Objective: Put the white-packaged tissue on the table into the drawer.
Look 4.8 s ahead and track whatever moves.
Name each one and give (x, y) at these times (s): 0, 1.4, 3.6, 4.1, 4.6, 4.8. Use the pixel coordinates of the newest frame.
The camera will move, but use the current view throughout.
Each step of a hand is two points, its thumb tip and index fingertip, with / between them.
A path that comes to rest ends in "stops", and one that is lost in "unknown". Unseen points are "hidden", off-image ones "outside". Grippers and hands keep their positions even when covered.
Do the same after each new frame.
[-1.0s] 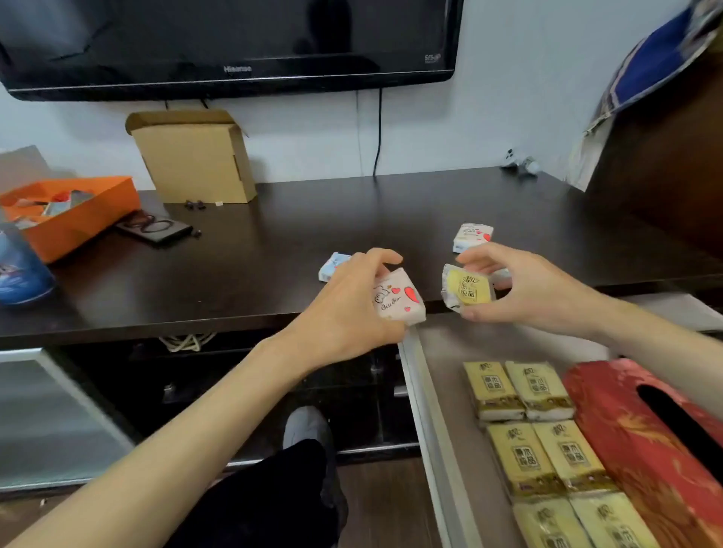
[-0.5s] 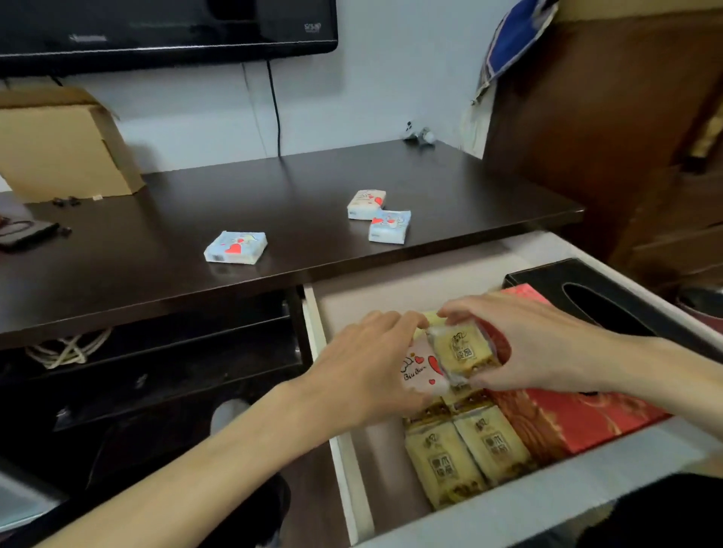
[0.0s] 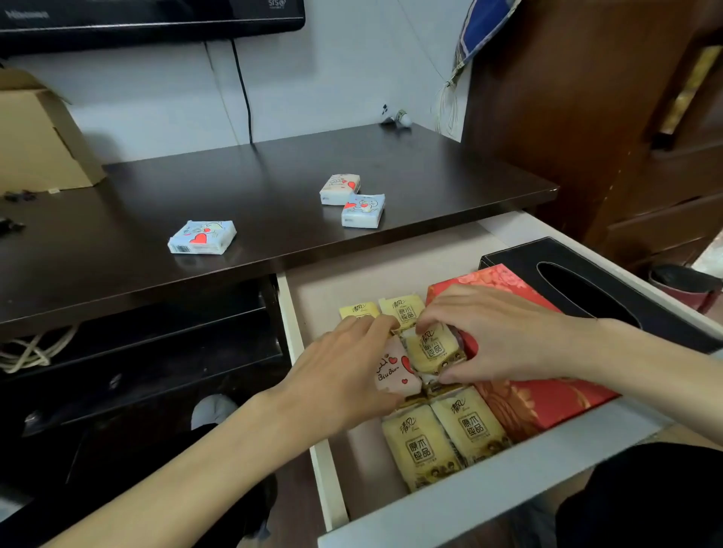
white tissue pack with red hearts: (395, 369) (381, 371) stops
light blue cartoon tissue pack: (202, 236) (214, 236) (423, 419) (422, 430) (428, 445) (424, 440)
white tissue pack with red hearts: (340, 189) (337, 189) hidden hidden (479, 426) (478, 422)
left hand: (409, 392)/(401, 319) (236, 236)/(184, 214) (443, 476)/(419, 374) (438, 468)/(436, 393) (417, 435)/(436, 402) (398, 398)/(417, 369)
right hand: (434, 377)/(411, 326) (336, 203)/(347, 176) unknown

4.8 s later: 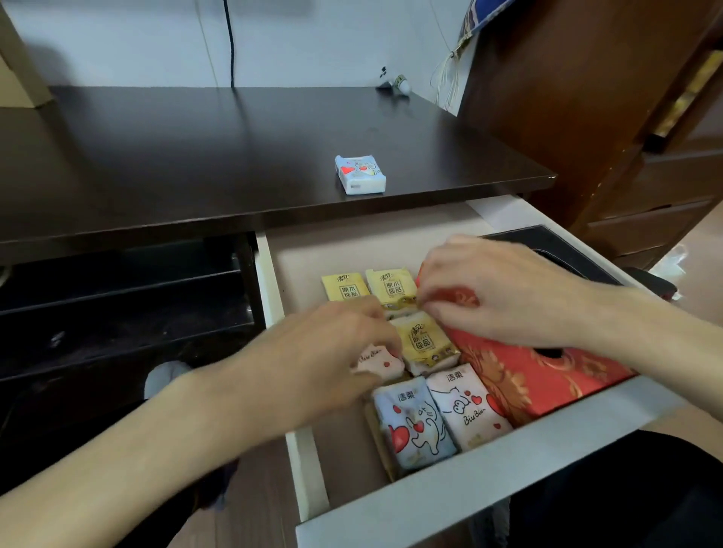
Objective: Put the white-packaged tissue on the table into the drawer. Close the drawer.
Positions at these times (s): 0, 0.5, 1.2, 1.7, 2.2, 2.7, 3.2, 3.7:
light blue cartoon tissue pack: (360, 174) (358, 175) (395, 280) (403, 284) (403, 284) (403, 284) hidden hidden
dark drawer with silver edge: (463, 345) (463, 345) (463, 345) (463, 345) (473, 342) (442, 281) (414, 265) (418, 257)
left hand: (386, 375)/(408, 346) (337, 298)/(335, 250) (347, 339)/(356, 284) (441, 368)/(434, 319) (466, 510)/(433, 450) (398, 344)/(384, 310) (319, 375)/(259, 326) (334, 340)/(268, 294)
right hand: (422, 303)/(419, 311) (359, 200)/(351, 161) (407, 301)/(380, 241) (541, 380)/(510, 334) (600, 419)/(563, 343) (491, 300)/(482, 269) (546, 259)/(591, 231) (463, 264)/(529, 242)

